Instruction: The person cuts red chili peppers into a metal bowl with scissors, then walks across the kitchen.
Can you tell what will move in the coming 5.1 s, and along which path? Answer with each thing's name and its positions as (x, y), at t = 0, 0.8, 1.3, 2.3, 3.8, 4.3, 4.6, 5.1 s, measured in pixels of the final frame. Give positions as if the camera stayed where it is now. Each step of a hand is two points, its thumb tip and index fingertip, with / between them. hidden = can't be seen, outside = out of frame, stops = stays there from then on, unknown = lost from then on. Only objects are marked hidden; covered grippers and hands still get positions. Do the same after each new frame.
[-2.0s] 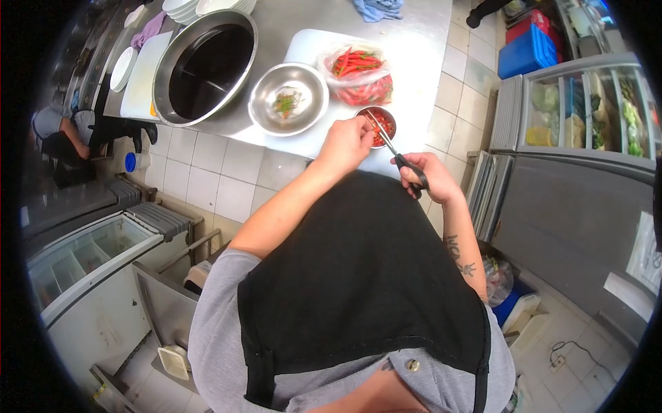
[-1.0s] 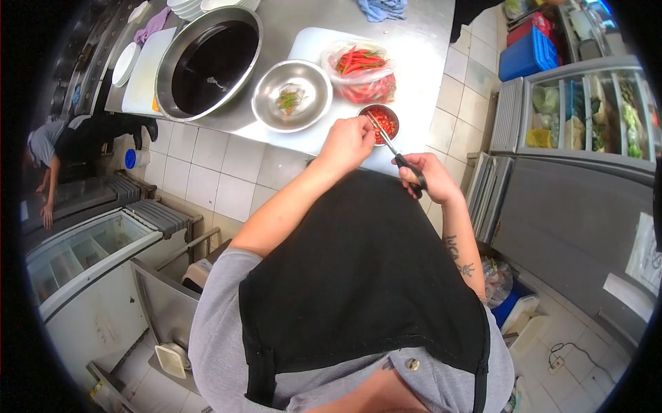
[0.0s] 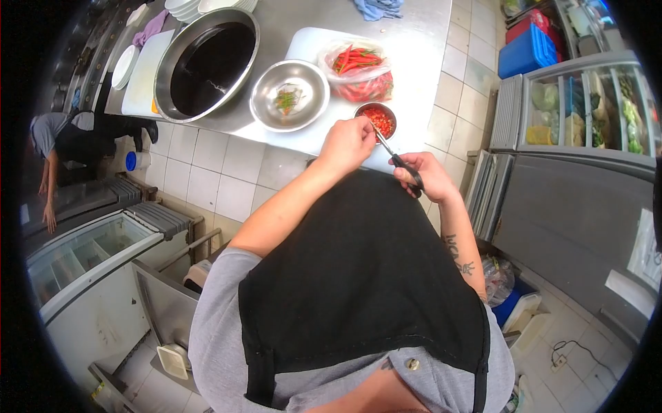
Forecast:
red chili pepper: hidden hidden hidden (346, 58) (371, 132) stops
left hand: (372, 135)/(369, 133) (377, 135)/(374, 134) (377, 135)/(375, 134) (342, 62)/(341, 60) (365, 138)/(366, 133) (363, 128)/(364, 123) stops

